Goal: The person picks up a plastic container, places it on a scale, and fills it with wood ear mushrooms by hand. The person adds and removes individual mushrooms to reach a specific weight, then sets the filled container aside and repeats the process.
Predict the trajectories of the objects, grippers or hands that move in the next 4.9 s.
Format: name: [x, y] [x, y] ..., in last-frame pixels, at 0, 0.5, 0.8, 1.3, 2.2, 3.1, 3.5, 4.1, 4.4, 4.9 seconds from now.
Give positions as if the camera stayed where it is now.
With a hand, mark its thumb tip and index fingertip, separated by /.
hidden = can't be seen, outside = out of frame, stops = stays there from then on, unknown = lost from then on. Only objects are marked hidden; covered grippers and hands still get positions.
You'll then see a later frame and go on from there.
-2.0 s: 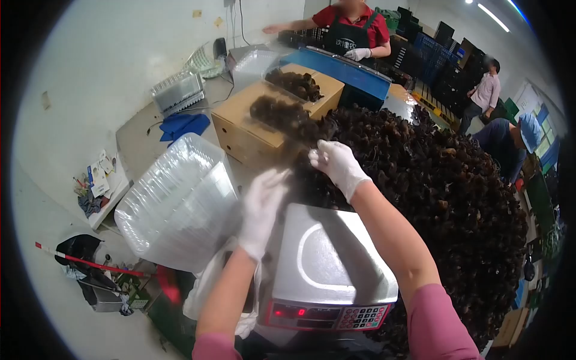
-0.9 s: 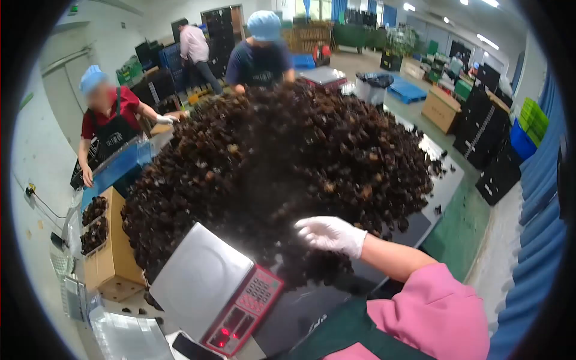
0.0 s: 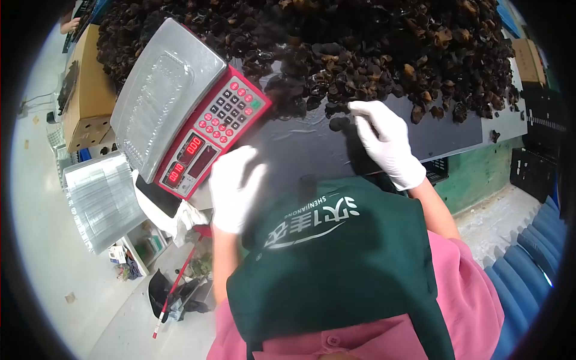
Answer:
left hand: [259, 169]/[253, 154] [300, 163]/[260, 134] [302, 170]/[255, 136] [300, 171]/[250, 133] [311, 178]/[287, 138] [318, 180]/[288, 130] [327, 172]/[288, 131] [319, 165]/[288, 133] [322, 174]/[288, 135] [322, 162]/[286, 128]
right hand: [358, 121]/[354, 108] [314, 172]/[291, 157] [370, 151]/[356, 141] [374, 160]/[378, 141] [366, 101]/[362, 74] [386, 149]/[384, 140] [337, 175]/[334, 161] [364, 143]/[362, 133] [369, 124]/[369, 104] [335, 167]/[313, 151]

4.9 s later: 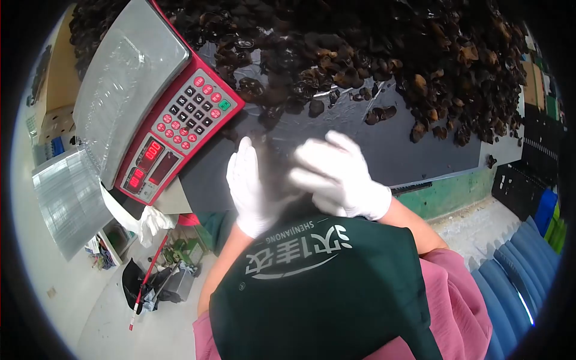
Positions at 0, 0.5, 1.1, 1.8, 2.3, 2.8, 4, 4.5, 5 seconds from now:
large handful of wood ear mushrooms: hidden [283, 159] [283, 159] [283, 159] [283, 159] [283, 159] [284, 169] [265, 139] [89, 123]
left hand: [301, 178]/[260, 139] [307, 185]/[253, 130] [305, 186]/[261, 144] [303, 188]/[251, 141] [302, 178]/[272, 143] [276, 158]/[278, 147] [290, 173]/[268, 132] [276, 146]/[245, 106] [101, 128]/[74, 112]
right hand: [316, 189]/[291, 173] [305, 145]/[301, 135] [294, 121]/[282, 101] [407, 97]/[402, 84] [345, 110]/[349, 96] [344, 106]/[342, 97] [300, 167]/[273, 139] [276, 135]/[257, 121] [97, 109]/[88, 103]

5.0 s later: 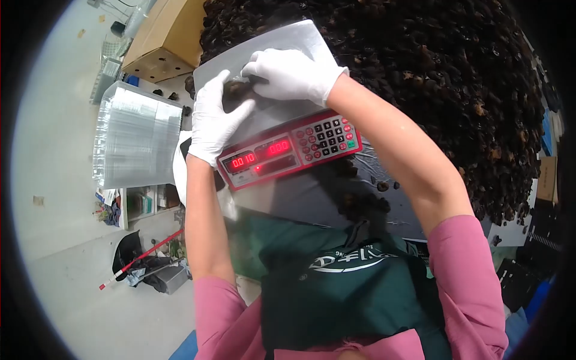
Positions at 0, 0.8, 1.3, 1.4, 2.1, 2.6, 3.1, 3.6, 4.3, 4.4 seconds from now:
large handful of wood ear mushrooms: [238, 90] [258, 89] [258, 89] [258, 89] hidden hidden hidden hidden hidden hidden
small handful of wood ear mushrooms: [362, 205] [362, 205] [346, 188] [326, 150] hidden hidden hidden hidden hidden hidden
left hand: [246, 102]/[227, 70] [344, 224]/[346, 188] [347, 193]/[350, 176] [321, 158]/[325, 137] [290, 165]/[286, 144] [346, 190]/[350, 186] [363, 196]/[366, 197] [387, 191]/[389, 205] [380, 184]/[385, 190] [369, 178]/[375, 184]
right hand: [257, 85]/[246, 74] [395, 224]/[400, 200] [358, 193]/[356, 175] [339, 156]/[335, 136] [355, 180]/[362, 167] [357, 214]/[356, 207] [387, 190]/[391, 183] [438, 190]/[441, 183] [409, 146]/[413, 129] [407, 174]/[403, 161]

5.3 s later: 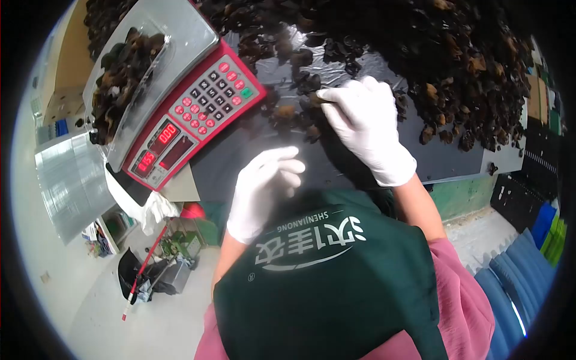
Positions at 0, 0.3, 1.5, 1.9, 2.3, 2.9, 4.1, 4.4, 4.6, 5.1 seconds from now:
few wood ear mushroom pieces: hidden hidden hidden [332, 84] [312, 176] [328, 165] [76, 113] hidden hidden hidden
left hand: [272, 162]/[291, 151] [279, 150]/[306, 145] [285, 166]/[300, 164] [308, 177]/[317, 165] [284, 154]/[319, 161] [281, 153]/[319, 159] [77, 94]/[71, 89] [78, 87]/[82, 69] [43, 124]/[60, 91] [87, 113]/[67, 92]
right hand: [326, 106]/[326, 100] [323, 113]/[324, 101] [347, 121]/[346, 116] [342, 91]/[346, 78] [328, 169]/[321, 154] [338, 162]/[336, 143] [326, 152]/[313, 141] [328, 150]/[317, 143] [327, 149]/[314, 141] [310, 147]/[294, 140]

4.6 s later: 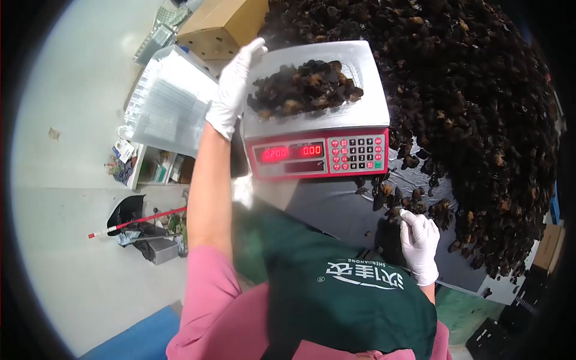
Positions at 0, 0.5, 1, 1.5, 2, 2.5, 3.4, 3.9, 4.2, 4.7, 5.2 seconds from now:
clear plastic container: [304, 88] [304, 88] [304, 88] [304, 88] [306, 92] [304, 90] [302, 91] [304, 88] [303, 91] [267, 33] [242, 1]
left hand: [243, 46]/[263, 41] [282, 83]/[267, 49] [313, 97]/[311, 63] [232, 109]/[237, 106] [247, 119]/[249, 118] [239, 123]/[242, 119] [235, 130]/[241, 130] [252, 116]/[253, 119] [249, 113]/[249, 118] [215, 56]/[218, 60] [214, 36]/[215, 34]
right hand: [404, 223]/[404, 213] [396, 217]/[394, 207] [394, 204]/[392, 195] [389, 85]/[385, 86] [331, 55]/[328, 50] [309, 48]/[307, 47] [467, 294]/[469, 296] [374, 79]/[376, 84] [356, 84]/[363, 88] [318, 24]/[323, 26] outside

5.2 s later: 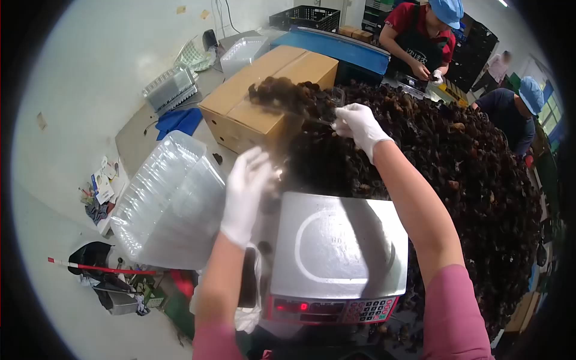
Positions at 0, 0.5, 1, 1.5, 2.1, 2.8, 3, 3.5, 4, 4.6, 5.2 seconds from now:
clear plastic container: [293, 101] [301, 90] [309, 79] [309, 79] [309, 79] [309, 79] [309, 79] hidden hidden hidden hidden
clear plastic container: hidden [186, 211] [240, 283] [360, 266] stops
wood ear mushroom piece: hidden hidden hidden hidden hidden hidden hidden [405, 351] [400, 358] outside [390, 348]
left hand: [265, 163]/[261, 151] [147, 226]/[142, 221] [233, 263]/[225, 258] [343, 351]/[354, 334] [374, 359]/[386, 344] [387, 347]/[394, 340] [385, 345]/[386, 342] [372, 359]/[374, 357] [378, 359]/outside outside outside/[368, 359]
right hand: [336, 110]/[337, 113] [434, 210]/[427, 198] [433, 358]/[433, 351] [385, 326]/[397, 315] [403, 348]/[406, 345] [414, 354]/[417, 350] [411, 356]/[416, 352] [406, 358]/[409, 355] outside outside [389, 355]/[393, 351]

